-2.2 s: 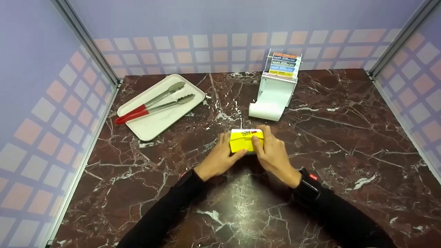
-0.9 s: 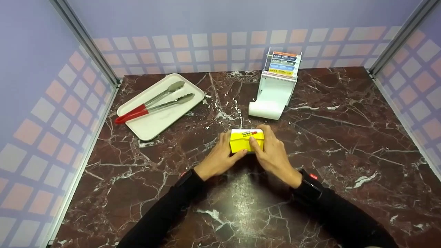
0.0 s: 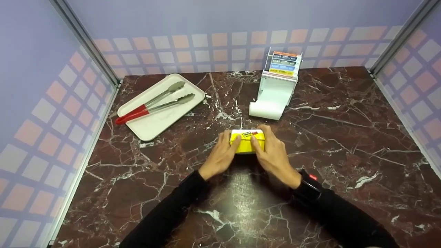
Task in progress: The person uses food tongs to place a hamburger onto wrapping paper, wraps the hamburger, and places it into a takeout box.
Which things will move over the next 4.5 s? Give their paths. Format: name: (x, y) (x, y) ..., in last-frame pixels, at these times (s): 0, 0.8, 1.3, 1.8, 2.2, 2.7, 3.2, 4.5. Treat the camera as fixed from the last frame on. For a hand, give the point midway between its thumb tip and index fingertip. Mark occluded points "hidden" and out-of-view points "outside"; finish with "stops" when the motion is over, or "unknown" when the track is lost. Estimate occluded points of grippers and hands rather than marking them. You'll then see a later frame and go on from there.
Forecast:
yellow and white takeout box: (247, 141) (248, 141) (249, 142) (248, 142) (248, 141) (246, 136) (246, 136) (248, 130)
right hand: (252, 131) (252, 131) (251, 133) (253, 130) (254, 130) (253, 128) (257, 126) (260, 123)

